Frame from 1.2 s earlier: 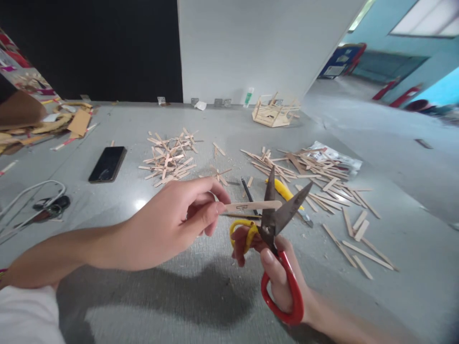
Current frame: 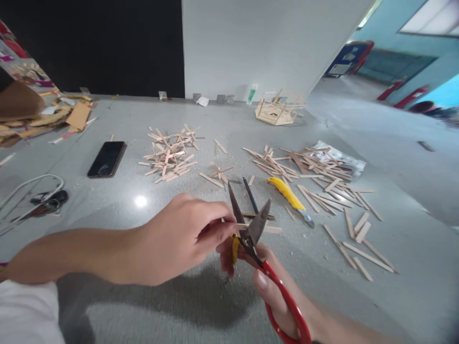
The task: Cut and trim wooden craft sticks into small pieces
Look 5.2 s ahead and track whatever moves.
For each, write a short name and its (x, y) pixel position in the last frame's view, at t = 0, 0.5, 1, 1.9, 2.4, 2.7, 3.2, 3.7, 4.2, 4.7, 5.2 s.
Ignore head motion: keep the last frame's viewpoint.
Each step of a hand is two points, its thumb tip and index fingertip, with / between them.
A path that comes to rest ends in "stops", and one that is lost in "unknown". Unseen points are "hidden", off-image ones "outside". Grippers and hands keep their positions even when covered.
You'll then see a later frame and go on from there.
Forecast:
red and yellow handled scissors: (250, 248) (250, 249) (246, 248) (247, 249) (247, 249) (246, 249) (246, 246) (248, 248) (250, 251) (256, 259) (254, 259)
marked wooden craft stick: (252, 228) (247, 227) (245, 232) (243, 230) (243, 232) (243, 231) (245, 229) (248, 230) (252, 235) (261, 243) (254, 242)
left hand: (234, 223)/(231, 240) (243, 218)/(230, 223) (239, 210)/(228, 226) (249, 213)/(227, 231) (249, 211)/(228, 231) (251, 212)/(228, 230) (252, 216)/(228, 228) (253, 213)/(229, 235) (246, 215)/(238, 236) (248, 222)/(240, 242) (246, 221)/(236, 248)
right hand: (254, 278)/(231, 273) (251, 276)/(229, 262) (246, 282)/(229, 271) (240, 266)/(234, 273) (238, 265)/(238, 275) (236, 262)/(240, 277) (241, 263)/(231, 273) (241, 259)/(229, 275) (244, 263)/(233, 274) (248, 280)/(228, 264) (243, 277)/(233, 275)

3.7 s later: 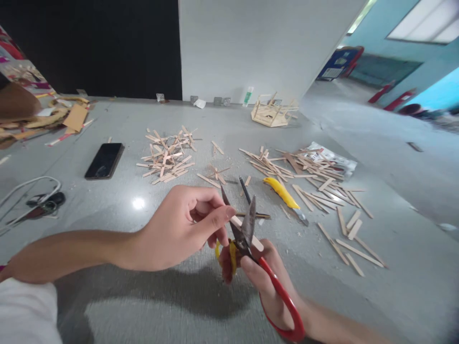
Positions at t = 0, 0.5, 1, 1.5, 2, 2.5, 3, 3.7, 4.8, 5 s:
red and yellow handled scissors: (244, 246) (246, 248) (251, 255) (249, 255) (257, 253) (260, 255) (261, 256) (254, 255) (270, 223) (271, 222)
marked wooden craft stick: (242, 226) (247, 231) (254, 238) (248, 238) (263, 236) (270, 240) (258, 237) (249, 232) (234, 187) (233, 186)
left hand: (247, 210)/(225, 232) (241, 212)/(234, 233) (242, 218)/(235, 238) (240, 218)/(232, 243) (242, 221)/(233, 242) (247, 230)/(237, 255) (255, 250)/(239, 283) (255, 256)/(231, 278) (218, 207)/(185, 237) (217, 204)/(183, 234)
right hand: (237, 256)/(225, 272) (240, 260)/(230, 271) (243, 275)/(224, 261) (238, 273)/(229, 272) (252, 273)/(228, 249) (256, 273)/(236, 260) (259, 270)/(242, 274) (243, 270)/(234, 270) (263, 223)/(277, 234) (265, 219)/(284, 231)

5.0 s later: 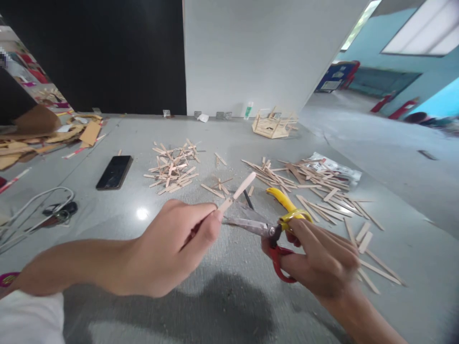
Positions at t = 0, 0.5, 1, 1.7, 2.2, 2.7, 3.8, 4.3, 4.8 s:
red and yellow handled scissors: (274, 232) (275, 230) (272, 231) (262, 227) (266, 227) (266, 230) (277, 212) (307, 224) (298, 232)
marked wooden craft stick: (235, 197) (235, 198) (230, 195) (224, 188) (227, 193) (227, 194) (246, 202) (253, 230) (250, 245)
left hand: (220, 213)/(190, 241) (220, 213)/(190, 241) (217, 202)/(190, 233) (218, 193)/(192, 218) (220, 199)/(191, 226) (220, 203)/(189, 228) (225, 210)/(233, 218) (233, 236)/(244, 242) (247, 251)/(242, 260)
right hand: (268, 229)/(287, 242) (283, 227)/(293, 245) (283, 229)/(289, 247) (264, 226)/(281, 243) (264, 227)/(284, 249) (273, 230)/(284, 254) (265, 219)/(253, 229) (273, 231)/(267, 252) (261, 240)/(261, 260)

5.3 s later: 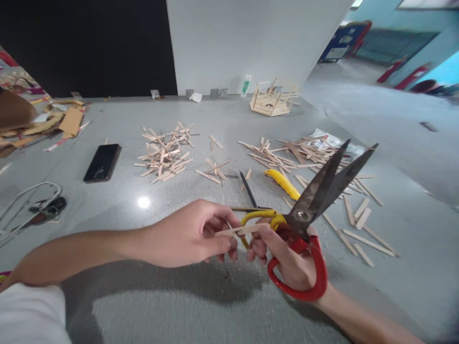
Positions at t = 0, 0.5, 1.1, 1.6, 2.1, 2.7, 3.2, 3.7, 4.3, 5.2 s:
red and yellow handled scissors: (299, 220) (275, 230) (279, 195) (299, 179) stops
marked wooden craft stick: (242, 230) (243, 219) (220, 184) (210, 194) (212, 194) (214, 194) stops
slim bronze craft knife: (245, 209) (245, 209) (245, 209) (245, 209) (232, 206) (223, 195) (229, 205) (227, 205) stops
left hand: (242, 245)/(242, 245) (249, 228)/(243, 236) (230, 192)/(219, 202) (216, 205)/(215, 208) (215, 203)/(214, 216) (208, 204)/(202, 217) (208, 203)/(204, 215) (209, 206)/(202, 218) (209, 204)/(204, 216) (210, 202)/(204, 214)
right hand: (256, 222)/(255, 241) (243, 236)/(243, 262) (265, 198)/(280, 210) (297, 183)/(313, 191) (237, 204)/(239, 212) (231, 211)/(225, 202) (227, 212)/(222, 207) (229, 213)/(222, 211) (224, 211)/(221, 211) (221, 207)/(219, 208)

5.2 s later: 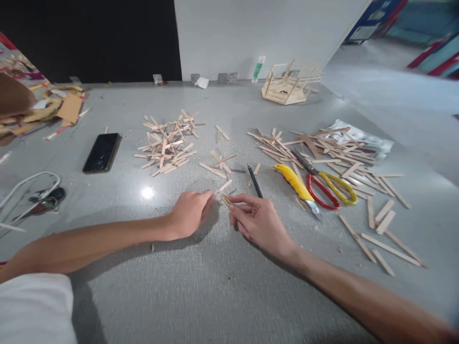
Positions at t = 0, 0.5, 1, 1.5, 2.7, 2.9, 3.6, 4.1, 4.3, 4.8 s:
marked wooden craft stick: (220, 190) (220, 189) (220, 189) (222, 193) (230, 193) (231, 196) (232, 203) (234, 207) stops
slim bronze craft knife: (232, 207) (231, 206) (232, 207) (231, 206) (248, 204) (248, 203) (251, 216) (245, 213) (245, 212) (247, 217)
left hand: (213, 198)/(207, 210) (213, 197)/(205, 210) (214, 199)/(207, 211) (215, 201)/(205, 212) (227, 207)/(229, 209) (226, 208)/(229, 212) (228, 212)/(229, 221) (231, 217)/(231, 219) (231, 216)/(230, 220) (229, 212)/(227, 224)
right hand: (226, 204)/(223, 204) (225, 203)/(223, 204) (225, 204)/(223, 204) (225, 203)/(223, 204) (250, 213)/(249, 198) (249, 212)/(248, 200) (240, 215)/(231, 208) (236, 214)/(234, 214) stops

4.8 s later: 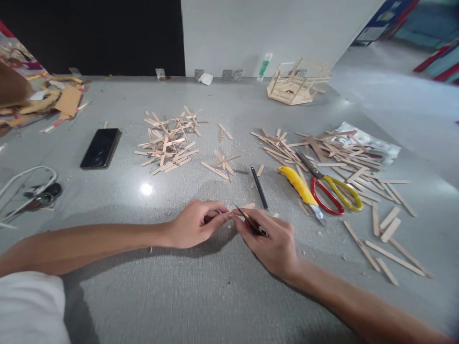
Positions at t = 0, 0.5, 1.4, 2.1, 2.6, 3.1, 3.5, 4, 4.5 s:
marked wooden craft stick: (237, 210) (238, 210) (238, 208) (236, 209) (202, 192) stops
slim bronze craft knife: (251, 222) (256, 217) (274, 204) (263, 206) (272, 189) (238, 179) stops
left hand: (231, 216)/(228, 227) (232, 215)/(226, 228) (229, 213)/(227, 218) (225, 209)/(223, 221) (216, 187)/(230, 180) (222, 204)/(244, 204) (242, 218)/(243, 226) (233, 190)/(243, 193) (176, 120)/(185, 113)
right hand: (239, 217)/(232, 216) (248, 211)/(246, 213) (250, 205)/(251, 206) (249, 202)/(249, 195) (265, 185)/(261, 184) (207, 184)/(191, 197) (198, 197)/(177, 195) (210, 191)/(195, 178) (234, 209)/(235, 211)

